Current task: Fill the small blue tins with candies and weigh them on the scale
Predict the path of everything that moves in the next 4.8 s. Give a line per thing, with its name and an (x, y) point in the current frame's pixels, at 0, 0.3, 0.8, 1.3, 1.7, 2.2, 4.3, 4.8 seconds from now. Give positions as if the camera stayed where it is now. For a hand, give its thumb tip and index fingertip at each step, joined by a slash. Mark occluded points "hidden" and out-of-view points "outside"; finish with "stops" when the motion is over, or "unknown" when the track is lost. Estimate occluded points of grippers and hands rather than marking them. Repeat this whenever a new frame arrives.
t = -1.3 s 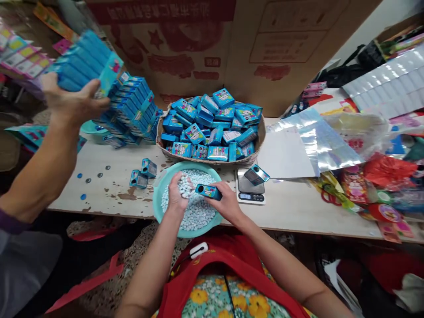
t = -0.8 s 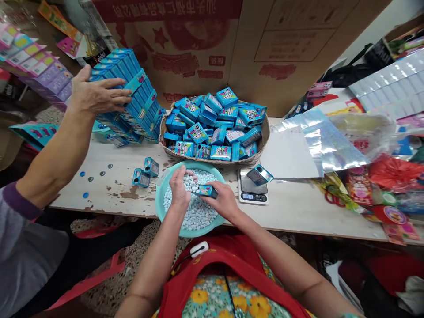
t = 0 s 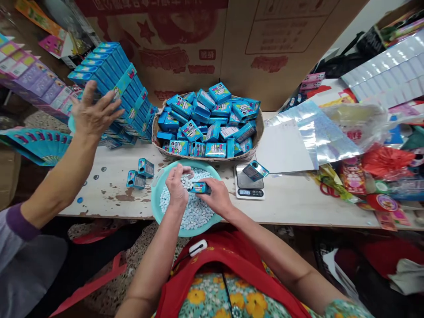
small blue tin: (200, 187) (201, 185) (214, 182) (208, 184) (197, 185) (200, 185) (249, 199) (249, 199)
small blue tin: (256, 170) (256, 170) (256, 170) (256, 170) (256, 170) (256, 170) (261, 166) (213, 179)
left hand: (180, 165)/(186, 169) (185, 162)/(188, 167) (200, 172)/(198, 173) (186, 174)/(186, 181) (174, 166)/(175, 170) (178, 161)/(181, 167) (193, 167)/(195, 176) (196, 151)/(203, 165)
right hand: (197, 193)/(199, 182) (200, 190)/(200, 180) (214, 189)/(218, 178) (209, 190)/(211, 180) (194, 194)/(196, 183) (196, 191)/(199, 180) (257, 170)/(265, 164) (210, 185)/(211, 175)

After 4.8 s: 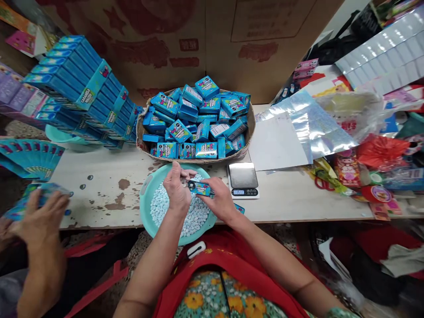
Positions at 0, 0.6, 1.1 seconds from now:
left hand: (177, 162)/(186, 175) (173, 163)/(183, 172) (191, 185)/(190, 167)

